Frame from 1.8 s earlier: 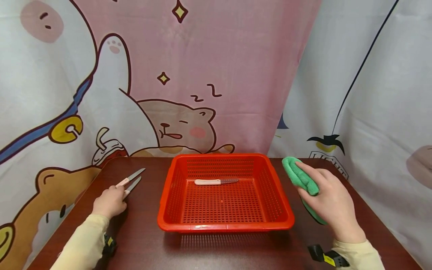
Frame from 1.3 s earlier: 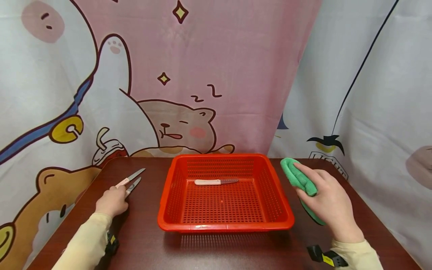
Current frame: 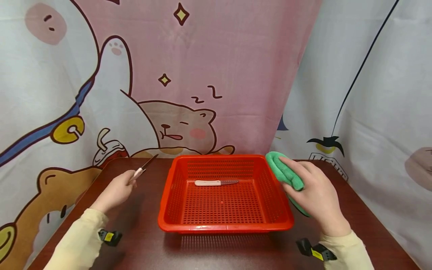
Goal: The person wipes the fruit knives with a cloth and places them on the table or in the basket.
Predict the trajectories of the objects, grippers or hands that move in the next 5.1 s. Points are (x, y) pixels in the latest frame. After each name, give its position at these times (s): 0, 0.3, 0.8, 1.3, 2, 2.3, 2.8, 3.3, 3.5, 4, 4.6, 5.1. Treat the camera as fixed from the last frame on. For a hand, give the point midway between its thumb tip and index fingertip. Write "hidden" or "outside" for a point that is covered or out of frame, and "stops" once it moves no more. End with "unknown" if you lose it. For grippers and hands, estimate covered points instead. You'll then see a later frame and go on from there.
green cloth: (286, 175) (275, 173) (257, 173) (232, 177) (224, 179) (226, 178) (235, 171) (245, 167) (247, 166) (248, 168) (227, 181) (227, 181)
fruit knife with pale handle: (139, 172) (149, 166) (171, 164) (200, 172) (208, 174) (208, 175) (211, 177) (210, 179) (210, 179) (207, 175) (209, 177) (209, 178)
left hand: (140, 182) (151, 175) (177, 172) (205, 179) (216, 182) (216, 182) (218, 184) (217, 186) (217, 186) (214, 182) (216, 183) (217, 185)
right hand: (287, 172) (277, 169) (260, 171) (237, 179) (226, 182) (229, 180) (240, 173) (250, 169) (252, 168) (252, 171) (230, 184) (230, 183)

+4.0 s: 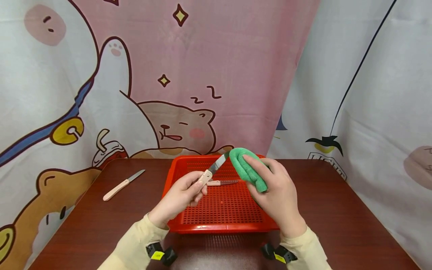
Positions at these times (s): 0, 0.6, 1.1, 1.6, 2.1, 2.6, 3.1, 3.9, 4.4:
green cloth: (248, 168) (227, 181) (227, 181) (232, 175) (241, 168) (245, 167) (253, 164) (232, 177) (227, 181)
right hand: (252, 171) (230, 184) (230, 183) (237, 176) (246, 170) (250, 168) (259, 166) (237, 180) (230, 183)

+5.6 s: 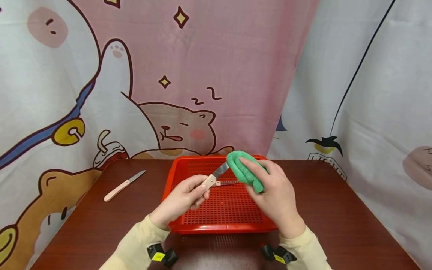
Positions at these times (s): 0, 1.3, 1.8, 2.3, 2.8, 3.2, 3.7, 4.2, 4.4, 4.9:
green cloth: (244, 170) (258, 170) (257, 171) (245, 175) (229, 178) (228, 177) (239, 173) (247, 172) (250, 173) (258, 171)
fruit knife with pale handle: (211, 179) (208, 177) (207, 174) (206, 167) (209, 167) (212, 168) stops
left hand: (218, 187) (211, 185) (207, 179) (202, 172) (209, 168) (212, 169) (210, 169) stops
right hand: (250, 172) (263, 170) (261, 172) (250, 176) (234, 179) (233, 179) (242, 174) (251, 171) (254, 171) (262, 168)

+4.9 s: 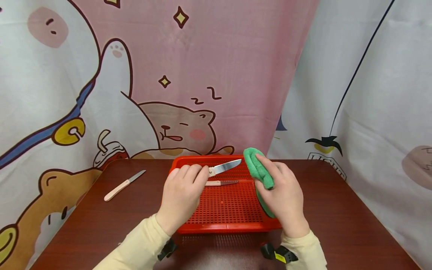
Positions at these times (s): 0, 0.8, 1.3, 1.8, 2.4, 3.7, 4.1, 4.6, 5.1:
green cloth: (258, 171) (238, 176) (226, 178) (229, 177) (242, 174) (268, 170) (247, 176) (229, 180) (228, 179)
right hand: (262, 168) (243, 177) (230, 179) (233, 179) (245, 176) (270, 167) (252, 175) (234, 181) (232, 181)

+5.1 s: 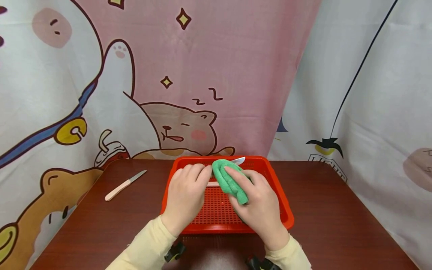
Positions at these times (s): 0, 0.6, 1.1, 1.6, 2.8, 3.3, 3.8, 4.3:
green cloth: (229, 179) (241, 177) (264, 173) (298, 175) (306, 180) stops
fruit knife with pale handle: (213, 170) (214, 171) (212, 172) (212, 167) (222, 165) (220, 180) (216, 188) (219, 190)
left hand: (212, 172) (210, 172) (207, 173) (211, 171) (222, 169) (224, 183) (216, 187) (220, 193)
right hand: (233, 181) (246, 177) (267, 170) (301, 171) (309, 175) stops

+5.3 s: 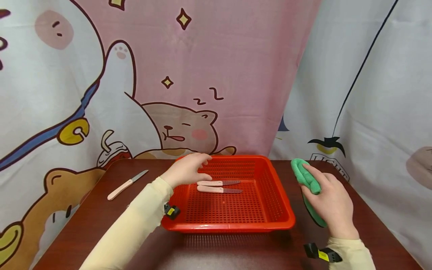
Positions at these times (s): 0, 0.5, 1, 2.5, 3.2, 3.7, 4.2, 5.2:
green cloth: (306, 181) (305, 182) (307, 185) (306, 189) (306, 189) (306, 189) (307, 188) (238, 186)
fruit knife with pale handle: (128, 184) (128, 184) (128, 184) (128, 184) (127, 183) (127, 185) (133, 181) (151, 168)
left hand: (216, 169) (180, 159) (155, 170) (133, 185) (129, 189) (126, 191) unknown

